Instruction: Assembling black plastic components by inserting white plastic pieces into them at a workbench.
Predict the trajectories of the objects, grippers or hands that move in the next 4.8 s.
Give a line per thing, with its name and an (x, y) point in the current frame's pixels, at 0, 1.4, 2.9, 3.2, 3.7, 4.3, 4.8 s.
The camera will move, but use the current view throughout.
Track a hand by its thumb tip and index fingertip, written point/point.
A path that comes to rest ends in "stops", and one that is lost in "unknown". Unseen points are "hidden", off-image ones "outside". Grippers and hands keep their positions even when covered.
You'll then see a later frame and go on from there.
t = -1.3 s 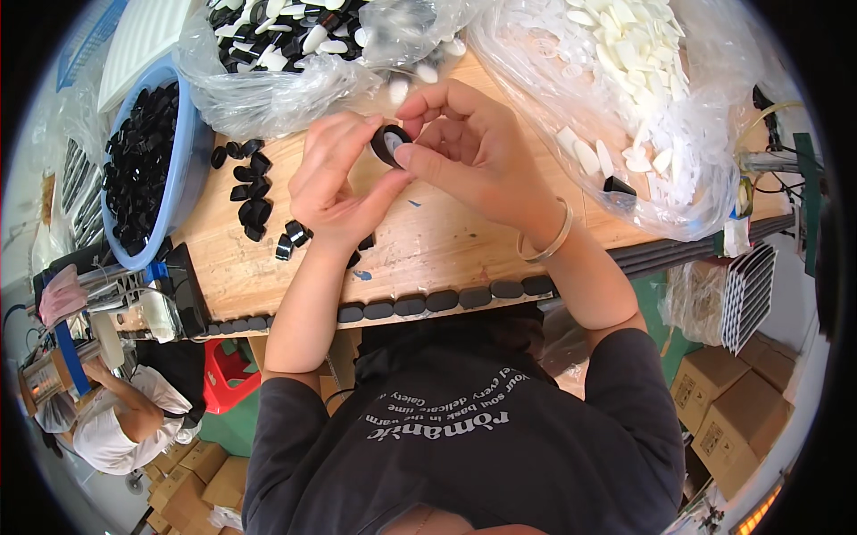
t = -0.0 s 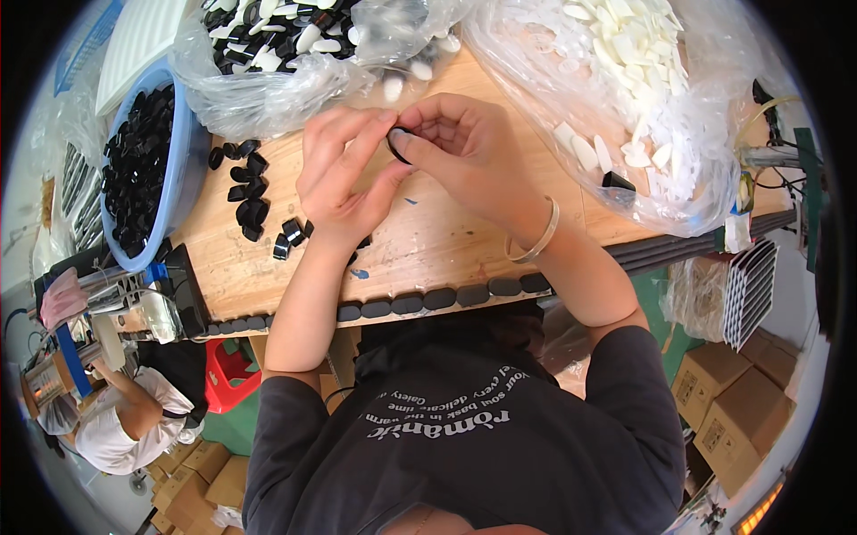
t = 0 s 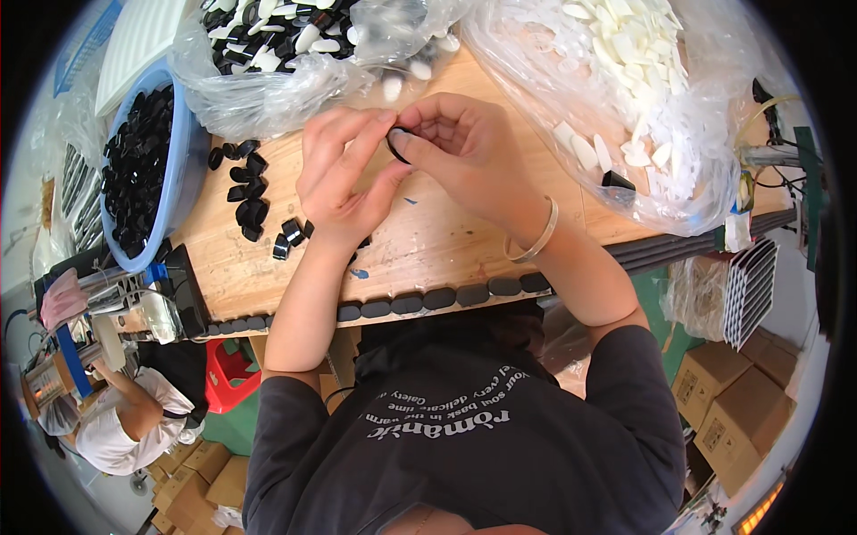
black oval plastic ring: (398, 144) (394, 124) (392, 131) (409, 142) (411, 116) (418, 112) hidden
left hand: (409, 156)/(395, 116) (407, 145)/(380, 103) (403, 151)/(384, 109) (413, 162)/(402, 117) (409, 137)/(390, 97) (351, 118)/(358, 115) (370, 247)/(367, 216)
right hand: (395, 144)/(391, 129) (559, 51)/(555, 44) (398, 124)/(396, 115) (411, 139)/(404, 138) (414, 119)/(408, 108) (420, 113)/(412, 100) outside

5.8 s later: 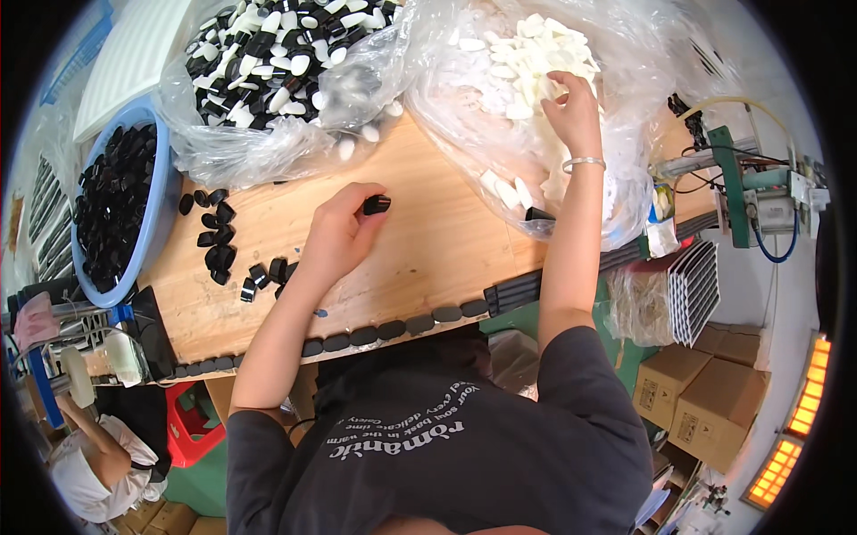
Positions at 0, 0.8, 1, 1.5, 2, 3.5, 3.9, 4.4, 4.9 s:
black oval plastic ring: (376, 205) (357, 196) (360, 195) (363, 197) (357, 197) (363, 166) (359, 180) (357, 186) (359, 190)
white plastic insert: hidden hidden (556, 80) (363, 184) (361, 189) (382, 160) (371, 174) (363, 180) (364, 184)
left hand: (375, 213)/(381, 194) (360, 209)/(358, 180) (363, 211)/(356, 177) (369, 209)/(356, 168) (367, 212)/(353, 168) (346, 189)/(344, 188) (346, 190)/(345, 189) (348, 195)/(349, 190) (356, 206)/(353, 200)
right hand: (548, 93)/(555, 74) (565, 91)/(567, 81) (546, 86)/(555, 73) (381, 178)/(375, 163) (378, 186)/(369, 171) (367, 182)/(374, 153) (368, 193)/(376, 162) (366, 198)/(368, 178) (368, 202)/(367, 181)

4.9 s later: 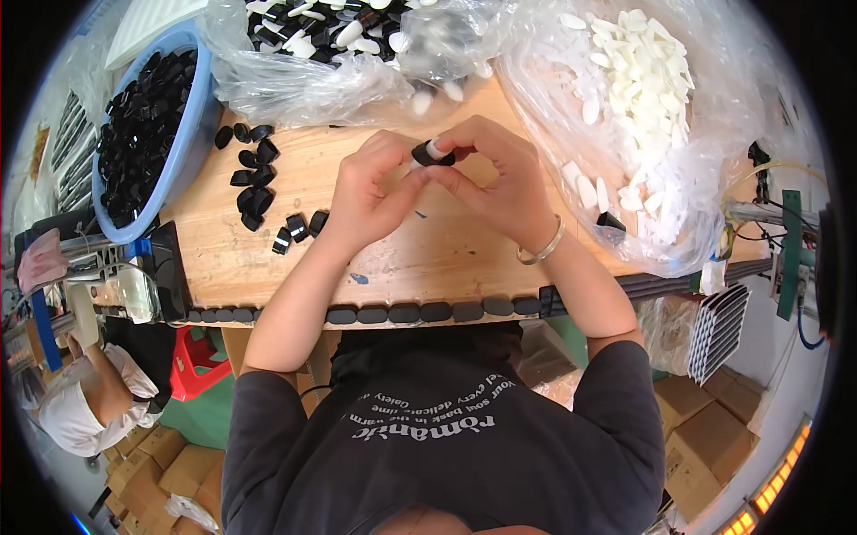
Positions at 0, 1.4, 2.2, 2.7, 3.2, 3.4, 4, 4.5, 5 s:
white plastic insert: (437, 148) (436, 164) (444, 151) (434, 157) (438, 153) (420, 163) (424, 162) (429, 162) (437, 169)
left hand: (421, 171)/(419, 163) (412, 178)/(423, 166) (425, 170)/(431, 136) (418, 166)/(422, 152) (421, 170)/(421, 162) (428, 171)/(428, 169) (427, 173)/(430, 161) (414, 164)/(418, 155) (418, 168)/(422, 162)
right hand: (437, 169)/(440, 146) (446, 185)/(443, 164) (443, 171)/(454, 153) (450, 167)/(452, 151) (445, 163)/(442, 138) (440, 166)/(437, 139) (439, 172)/(443, 147) (447, 170)/(449, 150) (446, 168)/(449, 149)

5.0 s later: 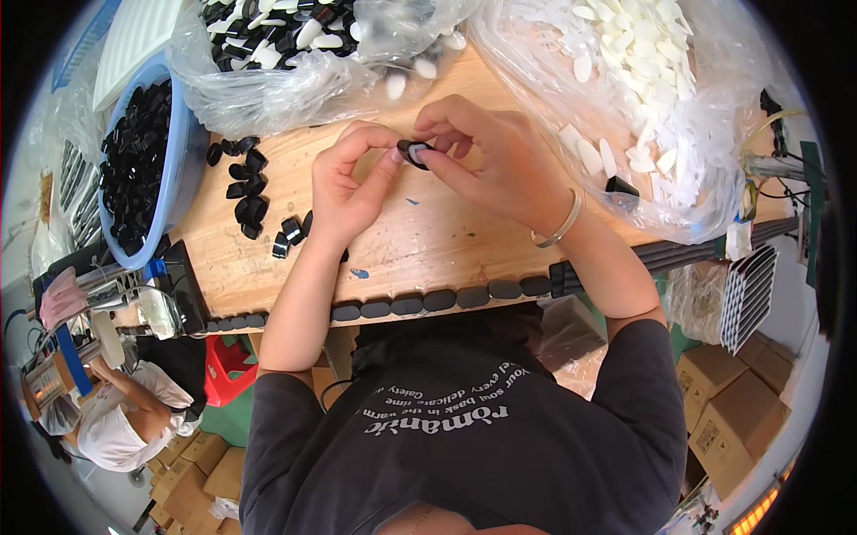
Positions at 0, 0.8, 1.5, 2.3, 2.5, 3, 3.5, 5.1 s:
black oval plastic ring: (416, 154) (427, 142) (417, 143) (401, 136) (384, 141) (399, 158) (404, 159) (394, 148)
white plastic insert: (418, 154) (427, 141) (415, 142) (399, 136) (382, 139) (399, 158) (404, 159) (394, 148)
left hand: (400, 155)/(403, 148) (426, 168)/(415, 118) (424, 158)/(410, 112) (409, 154)/(392, 107) (400, 155)/(373, 109) (405, 175)/(389, 136) (409, 179)/(395, 137) (405, 162)/(381, 126)
right hand: (425, 152)/(424, 131) (435, 138)/(431, 124) (439, 138)/(427, 122) (436, 141)/(433, 118) (558, 32)/(556, 22) (584, 50)/(578, 40) (585, 60)/(594, 58) (596, 109)/(602, 89)

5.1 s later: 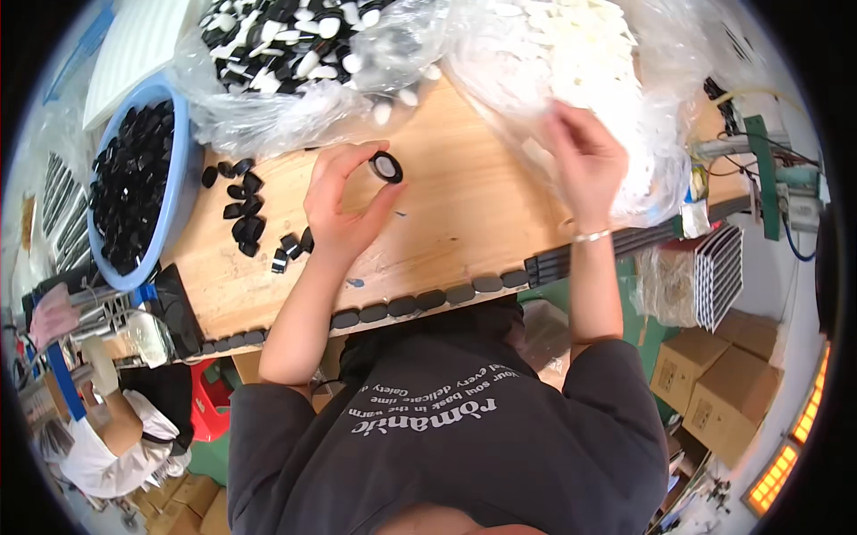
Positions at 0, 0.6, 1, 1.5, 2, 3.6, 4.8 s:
black oval plastic ring: (386, 167) (370, 165) (372, 167) (370, 170) (372, 169) (360, 167) (344, 165)
white plastic insert: (386, 167) (370, 165) (370, 166) (370, 170) (370, 168) (357, 168) (343, 165)
left hand: (394, 180)/(376, 149) (385, 174)/(354, 150) (383, 179)/(359, 152) (380, 181)/(356, 154) (383, 181)/(352, 150) (373, 177)/(342, 151) (365, 172)/(329, 147)
right hand: (551, 123)/(556, 106) (387, 160)/(387, 139) (382, 173)/(385, 161) (381, 181)/(382, 168) (390, 174)/(388, 137) (374, 220)/(357, 165) (380, 238)/(355, 171)

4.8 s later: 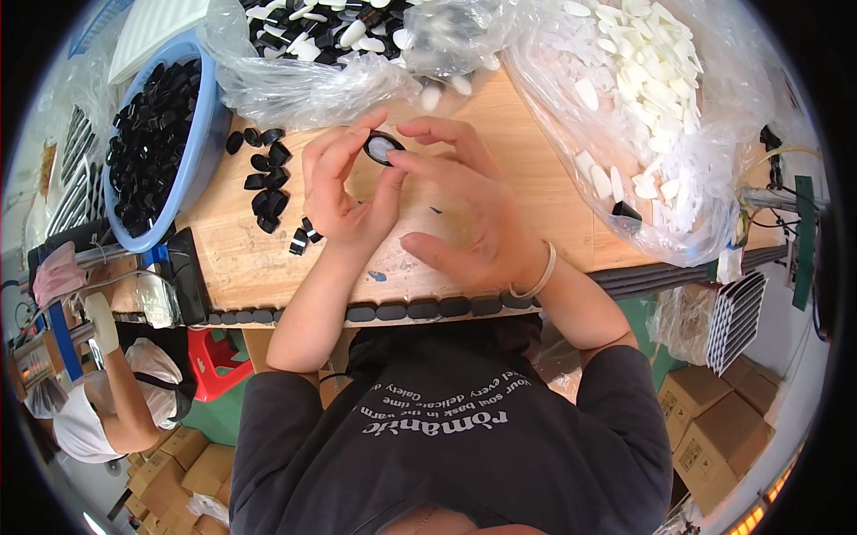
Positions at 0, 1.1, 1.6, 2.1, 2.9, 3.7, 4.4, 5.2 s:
black oval plastic ring: (383, 148) (393, 145) (400, 145) (419, 159) (423, 164) (420, 148) (415, 141) (432, 166)
white plastic insert: (382, 148) (388, 145) (396, 145) (419, 156) (423, 162) (420, 148) (412, 141) hidden
left hand: (405, 159)/(368, 127) (406, 156)/(377, 128) (408, 157)/(386, 127) (429, 172)/(412, 137) (433, 176)/(417, 143) (431, 166)/(415, 128) (427, 159)/(409, 121) (433, 176)/(425, 142)
right hand: (412, 237)/(394, 159) (411, 213)/(400, 158) (414, 195)/(427, 126) (421, 166)/(418, 146) (420, 164)/(416, 151) (452, 130)/(448, 125) (557, 58)/(554, 48) (429, 160)/(421, 155)

